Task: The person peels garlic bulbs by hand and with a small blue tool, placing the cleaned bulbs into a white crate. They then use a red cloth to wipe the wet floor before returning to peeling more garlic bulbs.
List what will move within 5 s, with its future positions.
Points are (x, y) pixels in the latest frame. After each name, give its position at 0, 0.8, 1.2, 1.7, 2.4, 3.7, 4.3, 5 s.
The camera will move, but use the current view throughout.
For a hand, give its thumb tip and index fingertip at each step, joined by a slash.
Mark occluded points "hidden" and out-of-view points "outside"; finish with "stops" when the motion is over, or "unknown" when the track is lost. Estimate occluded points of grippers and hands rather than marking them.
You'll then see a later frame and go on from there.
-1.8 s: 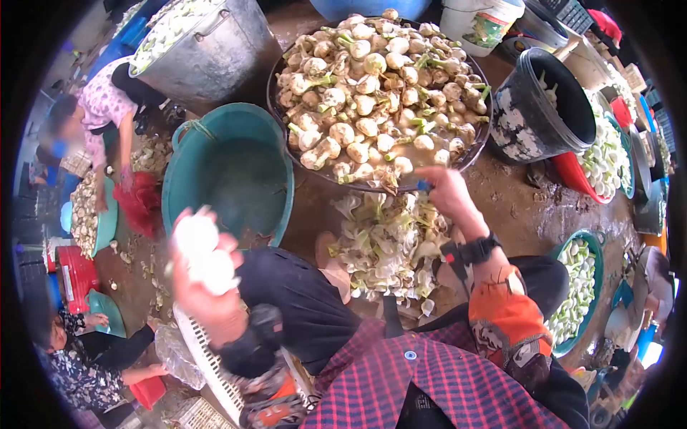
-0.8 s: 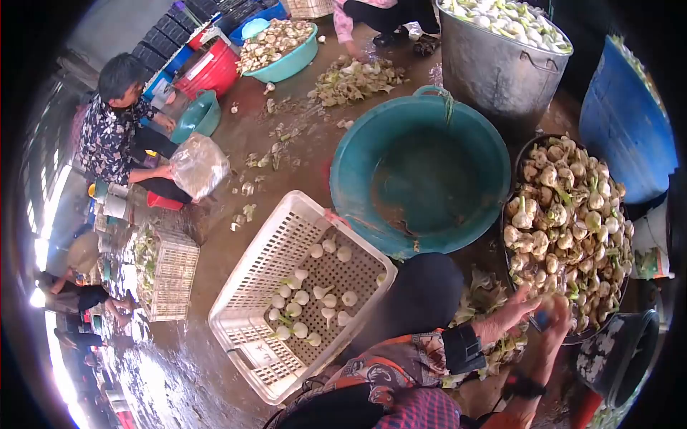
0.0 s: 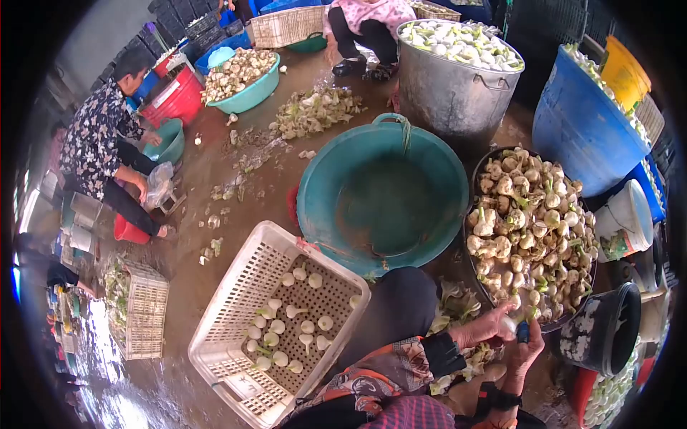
small blue peeling tool: (523, 331) (521, 341) (510, 338) (514, 337) (514, 325) (518, 317) (528, 320) (434, 241)
garlic bulb with green stem: (509, 325) (501, 331) (502, 325) (499, 311) (502, 302) (500, 309) (506, 300) hidden
left hand: (511, 332)/(518, 302) (507, 310)/(509, 323) (511, 316)/(518, 311) (502, 295)/(500, 309) (499, 293)/(503, 299) (497, 293)/(505, 288) (510, 273)/(516, 266) (355, 227)/(359, 229)
right hand: (521, 326)/(528, 314) (522, 340)/(524, 325) (509, 332)/(509, 319) (513, 326)/(526, 308) (512, 323)/(526, 305) (517, 321)/(523, 314) (535, 313)/(522, 301) (437, 241)/(433, 238)

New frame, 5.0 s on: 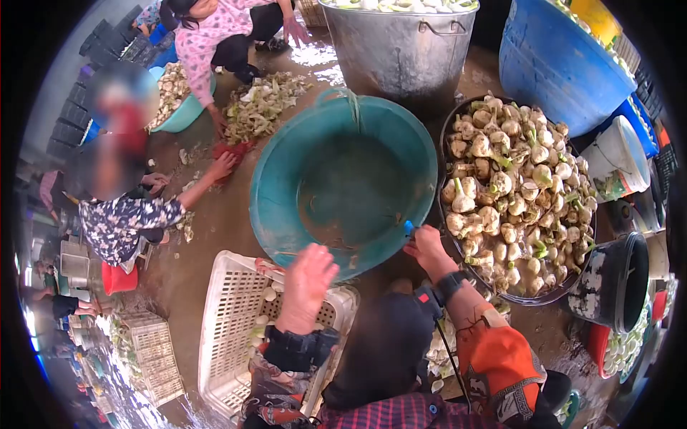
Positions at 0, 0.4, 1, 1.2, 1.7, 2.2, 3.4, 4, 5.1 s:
small blue peeling tool: (409, 228) (340, 133) (383, 153) (390, 117) (209, 172) (140, 240) (315, 297) (253, 357) (386, 239)
large teal basin with handles: (343, 187) (322, 165) (306, 158) (280, 136) (233, 110) (141, 159) (157, 297) (129, 227) (129, 227)
white plastic crate: (263, 335) (263, 335) (263, 335) (263, 335) (263, 335) (263, 335) (278, 342) (228, 358) (216, 365)
left hand: (307, 248)/(314, 245) (247, 233)/(262, 233) (286, 263)/(267, 247) (273, 256)/(256, 243) (308, 211)/(310, 204) (252, 256)/(252, 249) (159, 327)/(157, 323) (168, 344)/(175, 322) (126, 344)/(124, 340)
right hand: (412, 228)/(407, 225) (351, 131)/(348, 138) (397, 136)/(390, 131) (408, 106)/(388, 88) (212, 166)/(205, 158) (140, 230)/(127, 232) (318, 300)/(328, 293) (273, 357)/(250, 329) (388, 240)/(376, 236)

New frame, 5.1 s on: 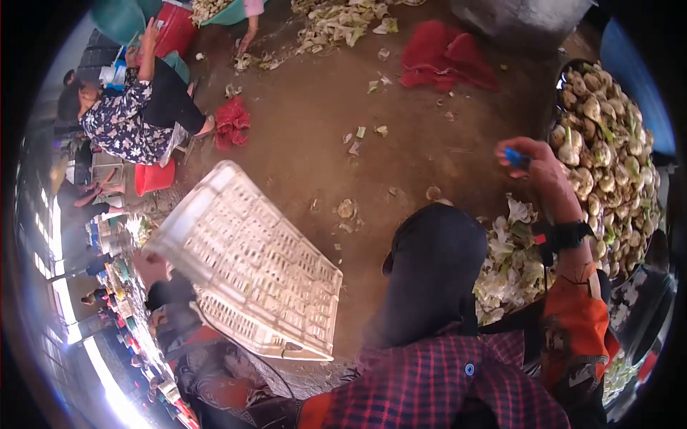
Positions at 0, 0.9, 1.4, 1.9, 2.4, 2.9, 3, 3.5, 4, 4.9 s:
small blue peeling tool: (514, 158) (501, 149) (497, 146) hidden hidden hidden hidden hidden hidden (357, 26)
white plastic crate: (249, 268) (263, 250) (266, 224) (261, 198) (260, 213) (258, 229) (248, 236) (249, 240) (253, 241) (246, 223)
red mesh cloth: (445, 59) (449, 69) (498, 150) (387, 67) (365, 87) (334, 115) (326, 183) (344, 135) (345, 83) (331, 32)
left hand: (150, 248)/(148, 244) (190, 174)/(193, 175) (276, 193)/(245, 175) (275, 203)/(246, 188) unknown
right hand: (516, 160)/(503, 151) (450, 52)/(454, 45) (500, 143)/(524, 122) (386, 61)/(384, 56) unknown

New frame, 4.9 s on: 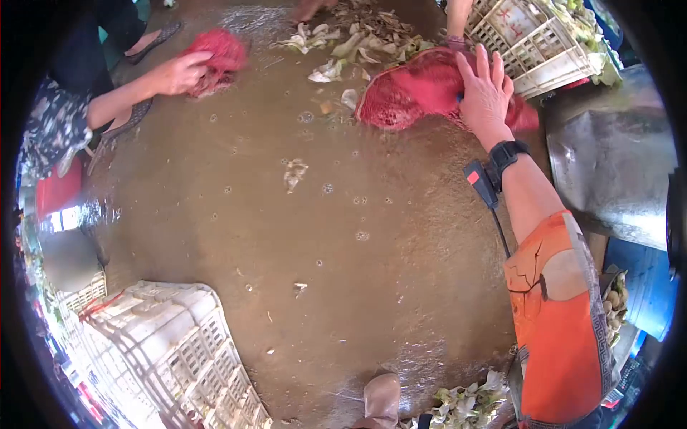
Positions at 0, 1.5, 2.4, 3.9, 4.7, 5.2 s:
small blue peeling tool: (459, 98) outside (560, 403) outside outside outside
white plastic crate: (172, 359) (494, 342) (484, 350) stops
red mesh cloth: (429, 90) (536, 343) hidden hidden hidden hidden
garlic bulb with green stem: hidden hidden (557, 402) outside outside outside
left hand: (199, 426)/(163, 410) (543, 400)/(544, 395) outside outside outside outside
right hand: (472, 95)/(458, 65) outside (558, 407)/(560, 402) outside outside outside

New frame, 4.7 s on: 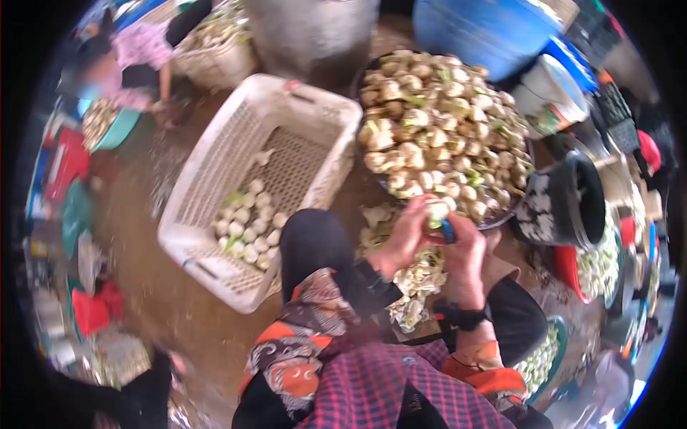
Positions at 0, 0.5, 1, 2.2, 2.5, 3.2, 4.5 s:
small blue peeling tool: (447, 230) (472, 223) (455, 270) (433, 192) (428, 178) (456, 243) hidden
garlic bulb with green stem: (436, 212) (444, 236) (448, 234) hidden hidden hidden hidden
garlic bulb with green stem: hidden hidden hidden hidden (434, 170) (447, 235) hidden
left hand: (430, 206)/(439, 198) (442, 222)/(454, 222) (439, 220)/(445, 226) (423, 222)/(417, 209) (427, 207)/(428, 205) (445, 250)/(440, 212) (498, 269)/(491, 262)
right hand: (451, 231)/(450, 214) (469, 226)/(473, 213) (450, 260)/(457, 231) (414, 167)/(402, 151) (426, 183)/(433, 168) (456, 247)/(477, 228) (449, 256)/(448, 255)

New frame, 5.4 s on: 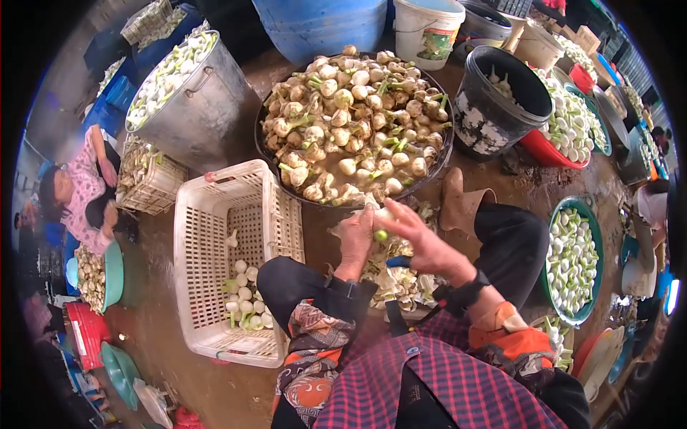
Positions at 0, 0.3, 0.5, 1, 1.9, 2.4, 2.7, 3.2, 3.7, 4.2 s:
small blue peeling tool: (398, 262) (435, 196) (429, 200) (413, 208) (310, 217) (390, 141) (390, 191) (391, 206) (404, 206) (406, 212)
garlic bulb with green stem: (380, 222) (414, 196) (410, 202) (398, 209) (251, 209) hidden hidden hidden hidden hidden
garlic bulb with green stem: hidden hidden hidden hidden hidden (376, 135) (369, 200) (372, 209) (387, 214) (378, 209)
left hand: (369, 208)/(378, 219) (371, 210)/(373, 207) (397, 221)/(391, 210) (390, 221)/(387, 223) (399, 243)/(397, 241) (389, 222)/(379, 207) (388, 214)/(357, 186) (389, 221)/(373, 197) (371, 204)/(385, 205) (366, 211)/(373, 195)
right hand: (393, 246)/(383, 212) (431, 191)/(421, 183) (427, 196)/(420, 189) (413, 206)/(408, 198) (315, 207)/(299, 182) (394, 143)/(387, 135) (384, 184)/(380, 173) (387, 202)/(381, 191) (411, 202)/(400, 185) (412, 211)/(404, 204)

